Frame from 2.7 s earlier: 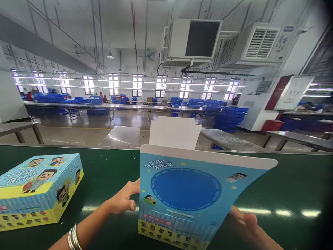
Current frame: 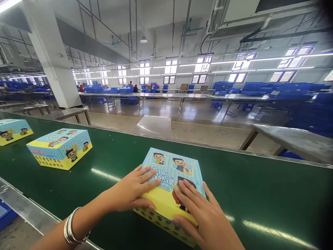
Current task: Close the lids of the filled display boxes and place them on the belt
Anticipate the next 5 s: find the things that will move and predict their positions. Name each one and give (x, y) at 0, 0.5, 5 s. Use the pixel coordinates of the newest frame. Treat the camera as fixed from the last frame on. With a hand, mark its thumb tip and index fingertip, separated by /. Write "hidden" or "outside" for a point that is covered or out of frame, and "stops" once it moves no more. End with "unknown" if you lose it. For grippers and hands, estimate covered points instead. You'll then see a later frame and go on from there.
blue and yellow cartoon display box: (169, 194) (197, 211) (288, 208)
left hand: (154, 208)/(163, 180) (159, 205)/(171, 187) (314, 198)/(296, 184)
right hand: (173, 214)/(171, 192) (182, 213)/(178, 196) outside

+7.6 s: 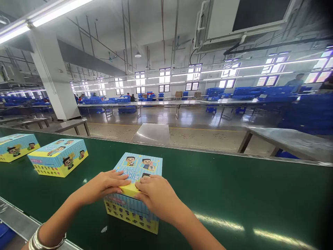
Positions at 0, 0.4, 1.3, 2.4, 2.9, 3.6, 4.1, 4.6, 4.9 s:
blue and yellow cartoon display box: (135, 191) (128, 189) (107, 166) stops
blue and yellow cartoon display box: hidden hidden hidden outside outside hidden outside (273, 243) (248, 233)
left hand: (120, 191)/(131, 183) (107, 203)/(117, 181) unknown
right hand: (136, 195)/(139, 196) (123, 210)/(123, 186) (168, 209)/(167, 191) unknown

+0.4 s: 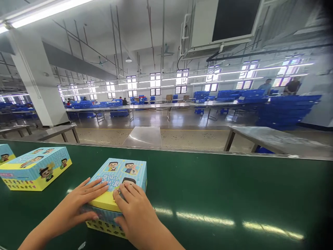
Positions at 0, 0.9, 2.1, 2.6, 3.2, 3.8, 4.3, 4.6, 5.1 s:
blue and yellow cartoon display box: (118, 196) (96, 173) stops
blue and yellow cartoon display box: hidden outside outside outside hidden outside (251, 234) (232, 228) (207, 219)
right hand: (113, 220)/(113, 193) (159, 213)/(158, 194) unknown

